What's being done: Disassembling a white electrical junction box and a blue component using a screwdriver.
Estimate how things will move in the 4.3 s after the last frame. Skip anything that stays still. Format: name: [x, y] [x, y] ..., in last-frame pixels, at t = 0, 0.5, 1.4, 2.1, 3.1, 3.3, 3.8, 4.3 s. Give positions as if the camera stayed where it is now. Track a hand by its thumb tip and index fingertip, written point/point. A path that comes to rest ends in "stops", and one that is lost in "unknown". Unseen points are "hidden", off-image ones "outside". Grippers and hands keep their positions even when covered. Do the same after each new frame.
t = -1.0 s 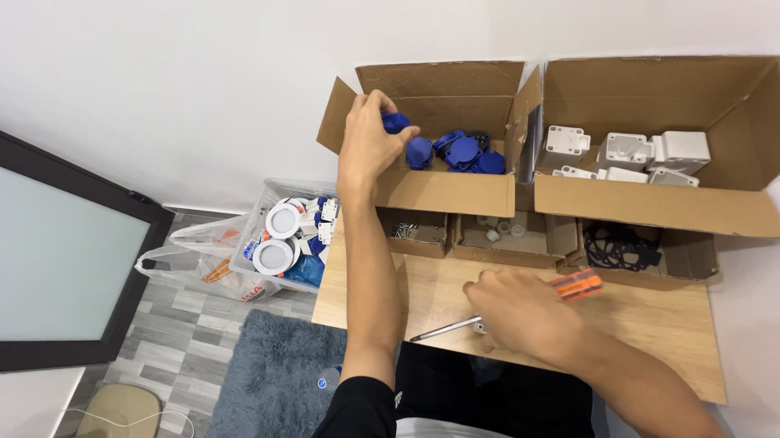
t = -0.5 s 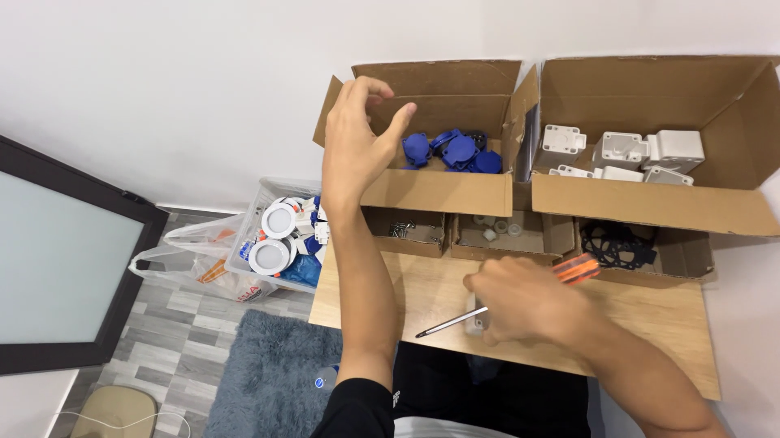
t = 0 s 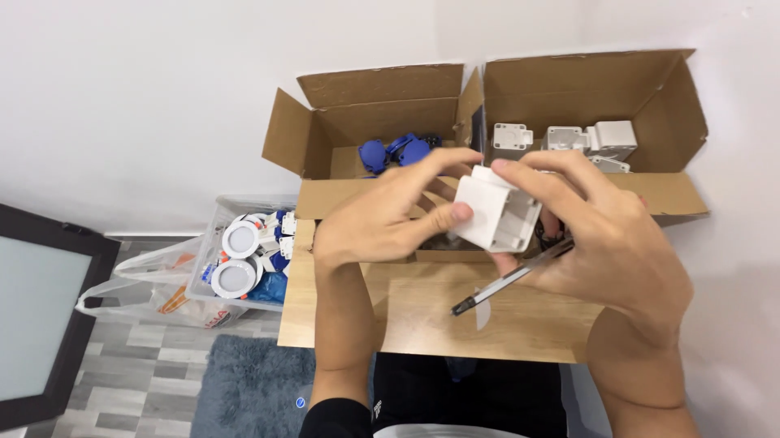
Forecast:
white junction box: [496, 212] [497, 207] [494, 194] [501, 206] [491, 196] [490, 202] [497, 197] [502, 193]
orange-handled screwdriver: [542, 259] [557, 267] [578, 272] [570, 264] [576, 263] stops
left hand: [468, 210]/[481, 159] [476, 233]/[505, 144] [479, 226]/[476, 124] [503, 234]/[483, 161] [488, 226]/[495, 139] [485, 223]/[502, 153] [485, 226]/[481, 168] [489, 210]/[492, 164]
right hand: [490, 243]/[499, 175] [479, 231]/[511, 171] [500, 254]/[551, 187] [519, 210]/[537, 167] [508, 204]/[545, 144] [503, 220]/[535, 146] [513, 204]/[543, 147] [513, 203]/[546, 140]

